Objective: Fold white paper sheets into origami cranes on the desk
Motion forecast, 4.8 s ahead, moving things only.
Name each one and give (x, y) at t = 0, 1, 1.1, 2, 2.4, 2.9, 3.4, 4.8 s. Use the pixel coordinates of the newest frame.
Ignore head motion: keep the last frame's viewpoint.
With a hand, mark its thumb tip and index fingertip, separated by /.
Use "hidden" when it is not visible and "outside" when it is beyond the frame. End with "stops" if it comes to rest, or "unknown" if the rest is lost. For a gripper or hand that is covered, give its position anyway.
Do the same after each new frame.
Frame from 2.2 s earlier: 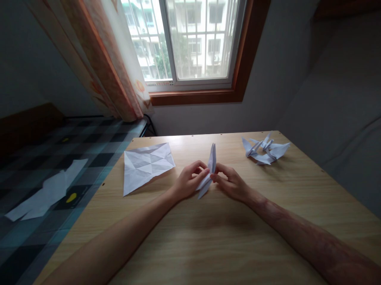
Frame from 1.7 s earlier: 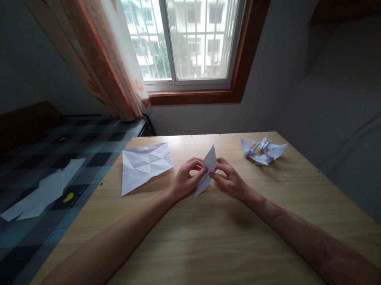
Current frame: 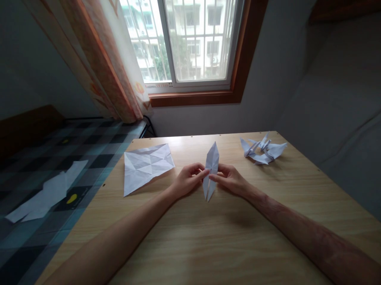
white origami paper sheet: (211, 171) (209, 170) (210, 170) (207, 172) (206, 172) (212, 172) (211, 170) (210, 180)
left hand: (211, 172)/(207, 176) (207, 175)/(203, 166) (207, 174)/(202, 164) (207, 176)/(207, 169) (206, 176)/(204, 167) (207, 172)/(206, 161) (207, 169)/(203, 165) (207, 173)/(198, 174)
right hand: (209, 177)/(206, 175) (208, 182)/(202, 176) (208, 180)/(201, 174) (208, 176)/(209, 183) (207, 175)/(211, 183) (210, 170)/(215, 175) (214, 166)/(212, 171) (211, 179)/(210, 170)

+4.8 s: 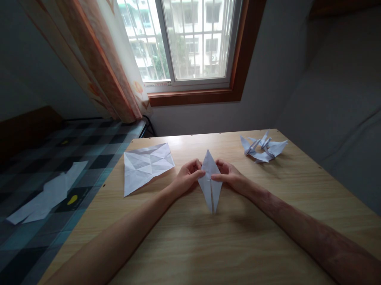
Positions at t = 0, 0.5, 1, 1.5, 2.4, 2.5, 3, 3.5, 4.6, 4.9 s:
white origami paper sheet: (210, 179) (209, 180) (215, 177) (211, 171) (210, 171) (210, 171) (208, 176) (212, 172) (209, 170) (207, 167)
left hand: (208, 172)/(198, 173) (207, 167)/(199, 171) (210, 169)/(207, 169) (208, 168)/(204, 161) (207, 166)/(203, 168) (207, 166)/(202, 168) (209, 169)/(204, 171) (212, 172)/(208, 168) (209, 168)/(208, 166) (205, 163)/(205, 161)
right hand: (211, 178)/(211, 169) (211, 173)/(213, 170) (216, 163)/(219, 161) (215, 163)/(216, 161) (210, 170)/(212, 161) (210, 171)/(213, 158) (208, 172)/(206, 169) (211, 169)/(214, 170) (214, 166)/(213, 156) (213, 177)/(211, 157)

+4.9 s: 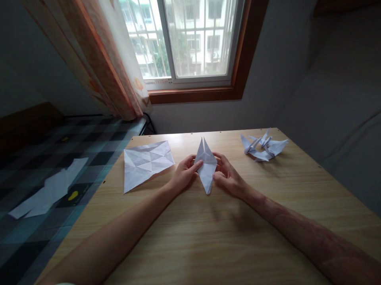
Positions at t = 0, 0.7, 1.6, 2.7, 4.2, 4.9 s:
white origami paper sheet: (206, 165) (209, 166) (206, 172) (212, 176) (211, 168) (212, 166)
left hand: (205, 162)/(204, 160) (200, 160)/(205, 158) (208, 171)/(204, 170) (205, 175)/(205, 164) (198, 162)/(200, 167) (199, 163)/(195, 170)
right hand: (212, 175)/(210, 155) (210, 171)/(207, 167) (211, 174)/(211, 177) (213, 172)/(211, 167) (217, 163)/(218, 157) (218, 163)/(218, 161)

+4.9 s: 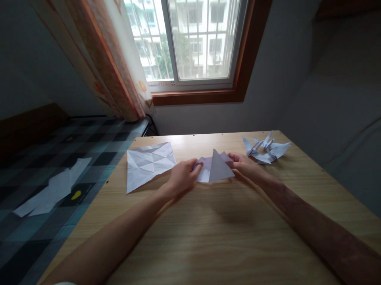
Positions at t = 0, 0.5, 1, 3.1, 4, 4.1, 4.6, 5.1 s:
left hand: (201, 165)/(197, 171) (216, 179)/(210, 174) (218, 186)/(216, 178) (198, 179)/(200, 178) (200, 176)/(200, 174) (203, 178)/(207, 170) (210, 200)/(211, 169) (202, 178)/(208, 177)
right hand: (220, 164)/(220, 162) (220, 165)/(219, 159) (221, 166)/(218, 163) (219, 173)/(213, 165) (232, 163)/(233, 155) (226, 165)/(222, 156) (215, 174)/(217, 157) (225, 158)/(221, 153)

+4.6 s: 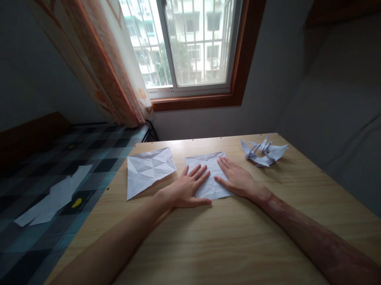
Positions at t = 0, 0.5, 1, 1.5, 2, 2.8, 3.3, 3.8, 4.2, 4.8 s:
white origami paper sheet: (210, 175) (213, 170) (161, 141) (151, 170) (150, 167) (146, 170) stops
white paper crane: (252, 156) (252, 156) (252, 156) (252, 156) (252, 156) (253, 155) (209, 168) (212, 174) stops
left hand: (211, 205)/(212, 173) (202, 183)/(209, 181) (145, 161)/(153, 149) (151, 184)/(150, 168) (159, 180)/(160, 161) (207, 177)/(207, 168) (210, 176)/(208, 171) (211, 179)/(207, 179) (208, 174)/(204, 172) (210, 176)/(206, 174)
right hand: (216, 178)/(217, 161) (225, 162)/(221, 157) (225, 163)/(220, 161) (220, 168)/(218, 164) (264, 170)/(264, 159) (254, 162)/(254, 163) (214, 178)/(213, 178) (223, 170)/(223, 162) (220, 175)/(221, 164) (227, 166)/(224, 162)

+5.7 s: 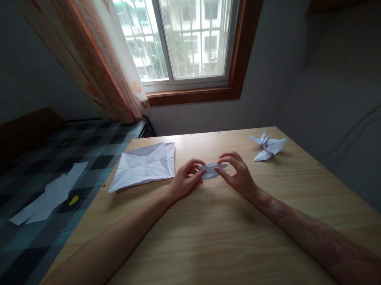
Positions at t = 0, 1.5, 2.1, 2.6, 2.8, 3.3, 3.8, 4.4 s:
left hand: (207, 171)/(205, 167) (208, 172)/(207, 173) (203, 168)/(200, 166) (207, 174)/(208, 170) (207, 175)/(208, 170) (207, 174)/(206, 174) (209, 179)/(211, 178) (210, 177)/(211, 171)
right hand: (218, 167)/(218, 164) (212, 184)/(212, 182) (215, 174)/(214, 173) (212, 181)/(211, 170) (213, 179)/(216, 157) (211, 174)/(213, 173) stops

